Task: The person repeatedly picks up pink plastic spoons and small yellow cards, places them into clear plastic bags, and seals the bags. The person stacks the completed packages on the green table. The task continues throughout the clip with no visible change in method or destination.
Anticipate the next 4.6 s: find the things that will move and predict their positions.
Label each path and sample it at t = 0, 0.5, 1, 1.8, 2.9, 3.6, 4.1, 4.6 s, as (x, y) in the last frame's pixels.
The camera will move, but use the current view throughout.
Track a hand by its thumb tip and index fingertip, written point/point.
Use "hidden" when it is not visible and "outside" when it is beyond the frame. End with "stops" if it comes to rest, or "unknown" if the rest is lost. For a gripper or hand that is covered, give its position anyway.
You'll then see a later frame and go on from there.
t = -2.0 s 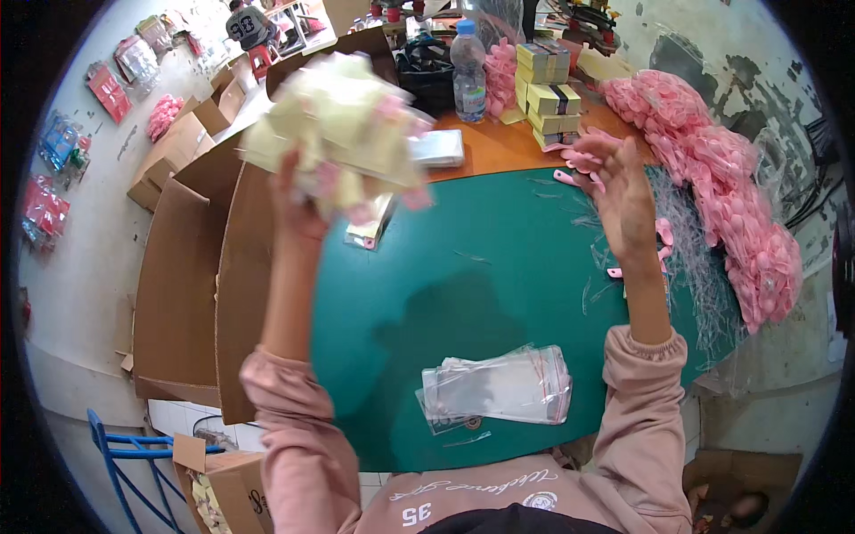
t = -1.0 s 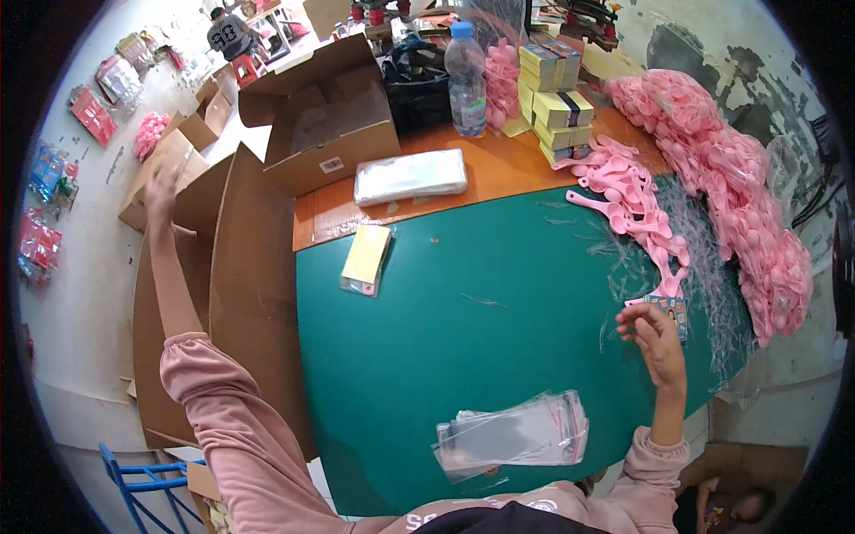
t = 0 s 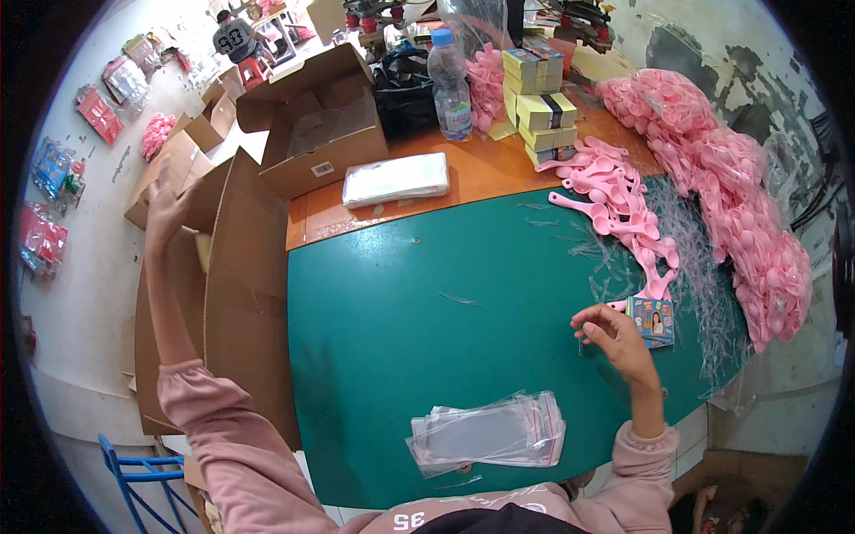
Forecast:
pile of loose pink spoons: (615, 198) (596, 185) (600, 208) (605, 270) (609, 282) stops
pink plastic spoon: hidden hidden hidden hidden (570, 290) (526, 319) (512, 325) (491, 350)
left hand: (192, 179)/(165, 154) (387, 263)/(362, 239) (387, 261)/(361, 238) (389, 252)/(365, 230) (482, 350)/(474, 347) (484, 341)/(480, 325) (487, 341)/(486, 316) (484, 329)/(500, 333)
right hand: (584, 326)/(577, 320) (591, 135)/(584, 130) (594, 172)/(582, 159) (586, 258)/(566, 248) (587, 279)/(584, 263) (558, 294)/(560, 286) (545, 302)/(545, 291) (536, 325)/(529, 310)

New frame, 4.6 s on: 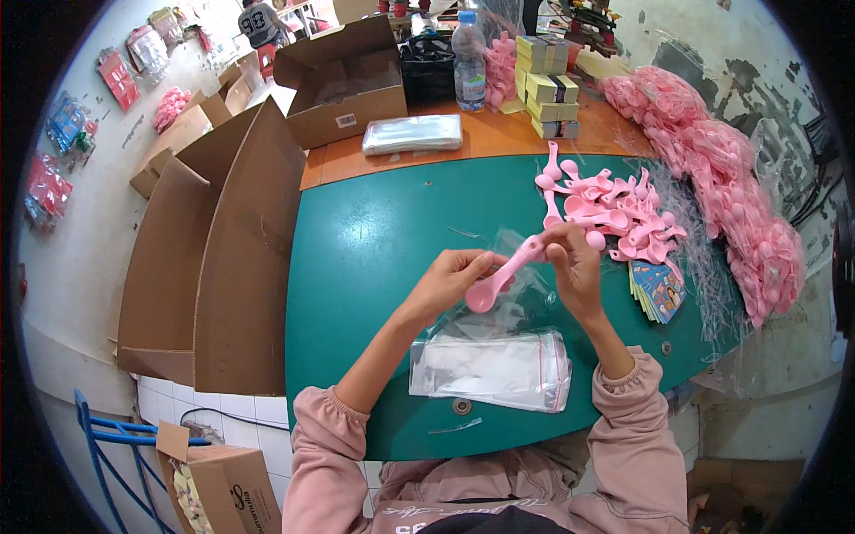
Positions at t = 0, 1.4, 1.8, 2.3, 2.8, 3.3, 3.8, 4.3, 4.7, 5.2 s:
clear plastic bag: (505, 283) (489, 280) (488, 293) (486, 294) (492, 304) (501, 273) (497, 263) (505, 244) (472, 251) (471, 259)
pink plastic spoon: (502, 275) (458, 300) (475, 308) (470, 313) (477, 317) (485, 283) (484, 266) (518, 262) (509, 269) (499, 277)
printed card with yellow back: hidden hidden (566, 274) (527, 278) (515, 294) (498, 267) (490, 252) (493, 227) (469, 237) (470, 248)
left hand: (495, 256)/(508, 269) (488, 238)/(504, 262) (510, 253)/(518, 271) (511, 265)/(516, 275) (518, 281)/(514, 248) (458, 264)/(466, 233) (463, 249)/(465, 221) (448, 244)/(451, 234) (462, 291)/(456, 265) (466, 293)/(463, 267)
right hand: (548, 245)/(539, 239) (693, 250)/(697, 234) (567, 261)/(572, 241) (530, 265)/(529, 234) (523, 293)/(519, 279) (520, 274)/(525, 270) (519, 274)/(516, 267) (516, 258)/(518, 231) (480, 311)/(477, 294) (474, 316)/(474, 305)

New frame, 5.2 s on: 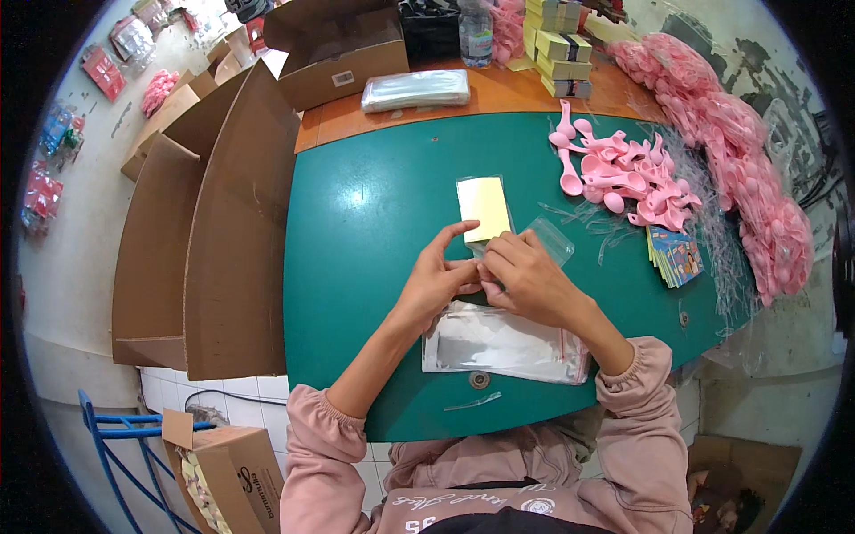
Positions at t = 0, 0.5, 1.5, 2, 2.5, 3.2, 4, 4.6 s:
clear plastic bag: (485, 220) (486, 222) (486, 217) (423, 198) (400, 185) stops
pink plastic spoon: (516, 240) (504, 249) (506, 249) (440, 228) (400, 215) stops
printed card with yellow back: (484, 208) (486, 211) (485, 210) (422, 191) (401, 179) stops
clear plastic bag: (545, 248) (545, 248) (545, 248) (545, 248) (509, 263) (506, 256) (513, 259) (503, 247)
pink plastic spoon: (569, 174) (569, 174) (569, 174) (562, 162) (586, 156) (575, 195) (530, 231) (492, 262)
left hand: (481, 256)/(476, 229) (477, 253)/(491, 249) (469, 250)/(459, 234) (415, 225)/(405, 201) (504, 246)/(508, 219) (519, 233)/(513, 238) (526, 215)/(532, 228) (517, 200)/(535, 231)
right hand: (490, 282)/(489, 270) (646, 164)/(645, 146) (515, 244)/(523, 240) (557, 176)/(557, 167) (580, 134)/(574, 127) (596, 178)/(617, 167) (562, 195)/(571, 190) (586, 215)/(539, 210)

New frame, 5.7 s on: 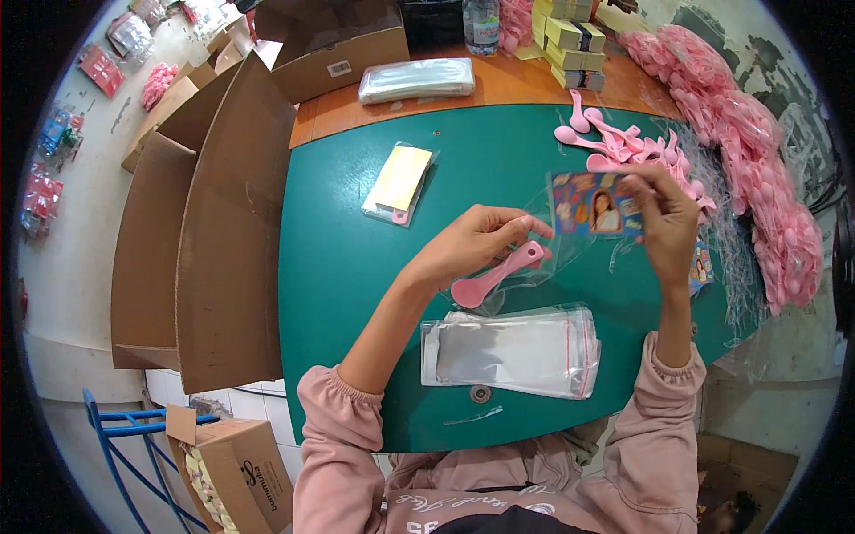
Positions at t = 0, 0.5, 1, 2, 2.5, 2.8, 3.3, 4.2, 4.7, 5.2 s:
clear plastic bag: (521, 254) (521, 255) (525, 269) (520, 266) (541, 226) (565, 202) (507, 210) stops
pink plastic spoon: (496, 274) (494, 273) (498, 284) (509, 284) (527, 235) (548, 205) hidden hidden (519, 229) (524, 224)
printed card with yellow back: (597, 204) (598, 207) (555, 261) (538, 255) (544, 221) (553, 191) (506, 189) (505, 197) (504, 189) (505, 188)
left hand: (533, 219)/(544, 239) (534, 218)/(545, 240) (545, 245)/(545, 242) unknown
right hand: (633, 183)/(625, 174) (635, 185)/(627, 178) (576, 244)/(564, 234) (565, 243)/(572, 251) (574, 223)/(588, 226) (568, 207)/(574, 200) (510, 282)/(513, 263) (509, 286)/(511, 274) (638, 164)/(638, 145) (538, 241)/(539, 231)

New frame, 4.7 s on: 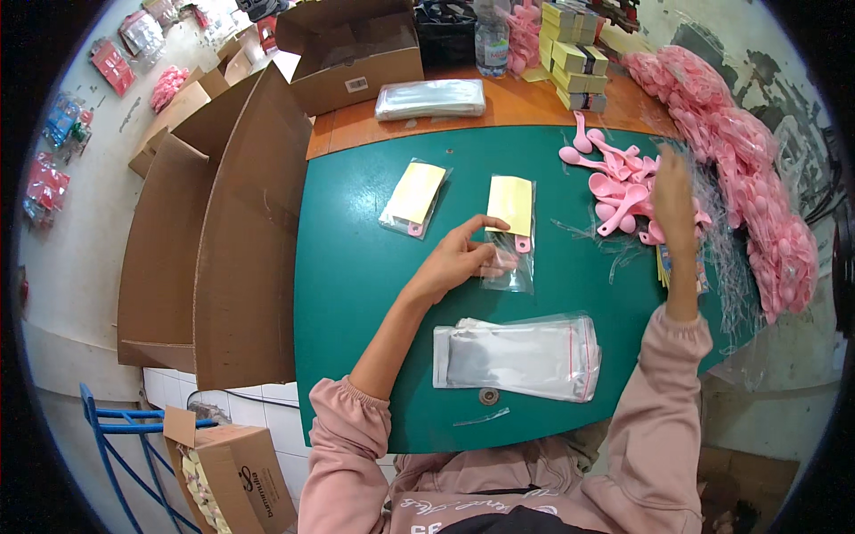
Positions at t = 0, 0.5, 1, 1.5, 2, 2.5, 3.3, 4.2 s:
clear plastic bag: (509, 230) (513, 230) (513, 213) (509, 214) (511, 213) (417, 200) stops
pink plastic spoon: (522, 243) (528, 238) (532, 238) (530, 241) (532, 239) (433, 223) stops
printed card with yellow back: (509, 206) (510, 205) (511, 205) (507, 206) (509, 205) (418, 194) (408, 194) (408, 194)
clear plastic bag: hidden hidden hidden hidden hidden hidden (516, 325) (518, 307)
pink plastic spoon: (623, 210) (623, 210) (623, 210) (623, 210) (623, 210) (623, 212) (614, 297) (592, 284)
left hand: (495, 248)/(504, 230) (493, 249)/(499, 239) (490, 255)/(494, 242) (493, 251)/(486, 247) (494, 255)/(493, 228) (420, 215)/(417, 191) (541, 307)/(536, 297) (534, 293)/(536, 277)
right hand: (634, 181)/(634, 163) (540, 254)/(541, 245) (543, 250)/(545, 242) (540, 239)/(546, 239) (542, 239)/(535, 220) (621, 231)/(615, 218) (657, 296)/(646, 279) (636, 276)/(627, 260)

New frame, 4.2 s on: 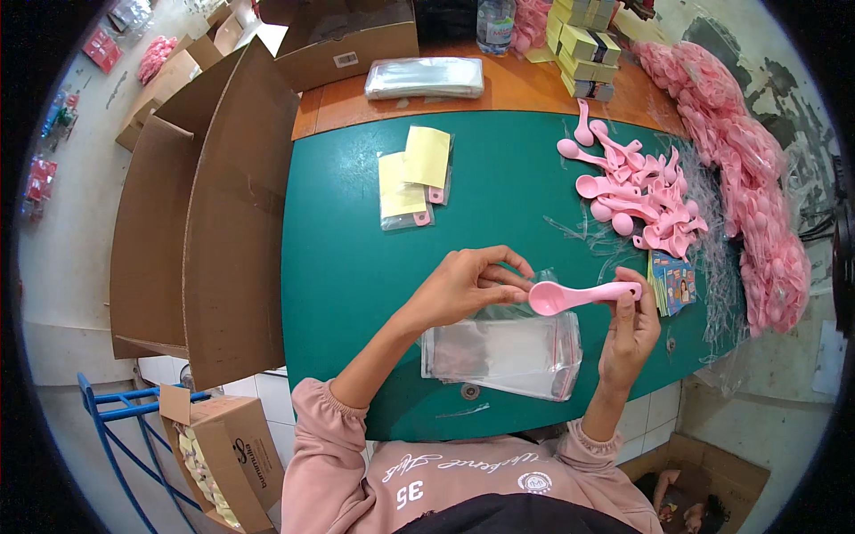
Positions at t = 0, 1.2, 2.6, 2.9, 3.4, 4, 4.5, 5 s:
clear plastic bag: (505, 307) (526, 269) (562, 261) (529, 219) (524, 212) stops
pink plastic spoon: (581, 295) (487, 294) (552, 265) (543, 235) hidden hidden (523, 242) (523, 243)
printed card with yellow back: hidden (683, 280) (555, 254) (530, 195) (528, 192) (524, 198) stops
left hand: (523, 296)/(526, 277) (532, 237)/(544, 258) (504, 257)/(514, 220) (496, 250)/(485, 220) (485, 262)/(480, 227) (492, 247)/(489, 240) (487, 254)/(490, 229) (488, 258)/(490, 228)
right hand: (627, 290)/(620, 271) (699, 271)/(707, 275) (582, 262)/(587, 260) (540, 275)/(550, 235) (515, 276)/(514, 258) (508, 279)/(513, 269) (521, 301)/(524, 291) (496, 282)/(504, 270)

